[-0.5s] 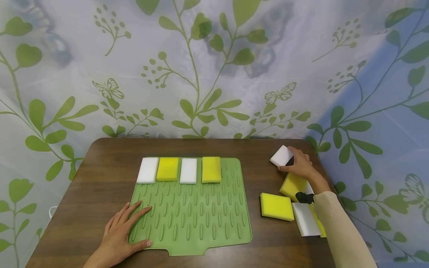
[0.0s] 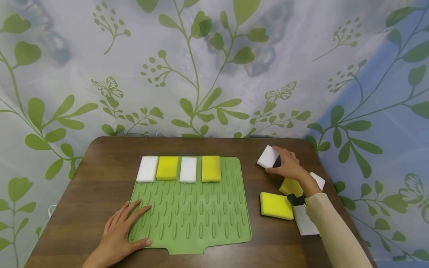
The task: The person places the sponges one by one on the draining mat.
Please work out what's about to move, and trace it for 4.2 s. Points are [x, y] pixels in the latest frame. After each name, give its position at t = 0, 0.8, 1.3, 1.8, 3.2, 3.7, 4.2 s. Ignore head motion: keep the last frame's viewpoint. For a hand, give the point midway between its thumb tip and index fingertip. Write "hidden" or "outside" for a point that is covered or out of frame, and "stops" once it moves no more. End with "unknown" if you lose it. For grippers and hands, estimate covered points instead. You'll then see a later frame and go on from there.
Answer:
white sponge: [268, 157] [250, 161] [236, 167] [231, 168] stops
left hand: [154, 224] [154, 224] [154, 224] [154, 223] [153, 225] [150, 233] [146, 238]
right hand: [274, 158] [256, 162] [241, 166] [235, 169] [262, 171] [296, 179] [298, 187]

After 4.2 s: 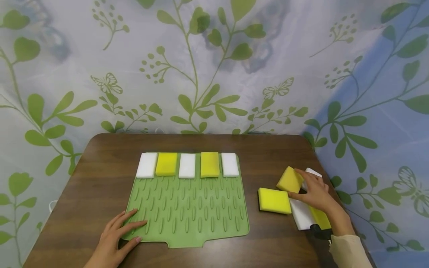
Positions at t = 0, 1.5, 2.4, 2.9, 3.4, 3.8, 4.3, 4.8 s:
dull yellow sponge: [290, 180] [259, 176] [221, 182] [195, 185] [172, 188] [156, 189] [143, 193] [137, 192]
right hand: [295, 183] [266, 178] [225, 184] [199, 187] [176, 190] [160, 191] [146, 193] [141, 193]

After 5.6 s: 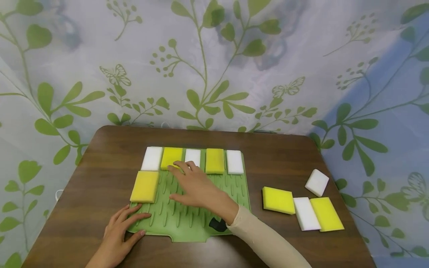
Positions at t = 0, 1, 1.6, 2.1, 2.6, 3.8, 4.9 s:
bright yellow sponge: [278, 200] [278, 200] [278, 200] [281, 199] [280, 200] [275, 192] [235, 189]
right hand: [170, 183] [244, 182] [284, 193] [284, 200] [285, 201] [281, 195] [240, 192]

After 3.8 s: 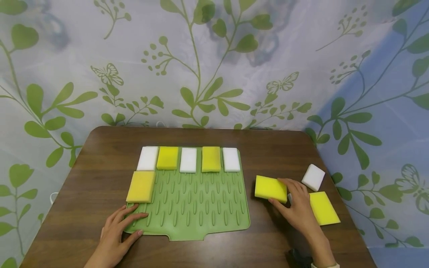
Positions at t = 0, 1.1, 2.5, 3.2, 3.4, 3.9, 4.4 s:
bright yellow sponge: [271, 188] [230, 186] [174, 182] [169, 184] stops
right hand: [278, 191] [237, 189] [181, 183] [175, 185] [175, 185] [175, 185] [180, 185]

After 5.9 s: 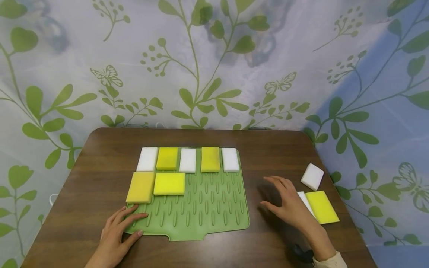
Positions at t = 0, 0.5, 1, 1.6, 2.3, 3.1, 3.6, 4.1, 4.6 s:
white sponge: [304, 203] [304, 203] [301, 207] [300, 202] [290, 199] [261, 192] [240, 190] [212, 190] [199, 190]
right hand: [267, 192] [294, 203] [303, 208] [301, 202] [297, 203] [268, 195] [246, 192] [218, 191] [204, 192]

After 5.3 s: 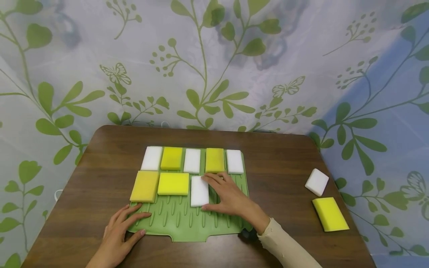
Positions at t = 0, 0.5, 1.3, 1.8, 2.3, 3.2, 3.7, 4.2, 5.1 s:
bright yellow sponge: [330, 214] [330, 214] [330, 214] [330, 214] [330, 214] [330, 215] [331, 217] [329, 213] [309, 201]
right hand: [204, 193] [205, 194] [237, 189] [277, 190] [314, 200] [321, 216] [328, 218] [325, 215] [301, 201]

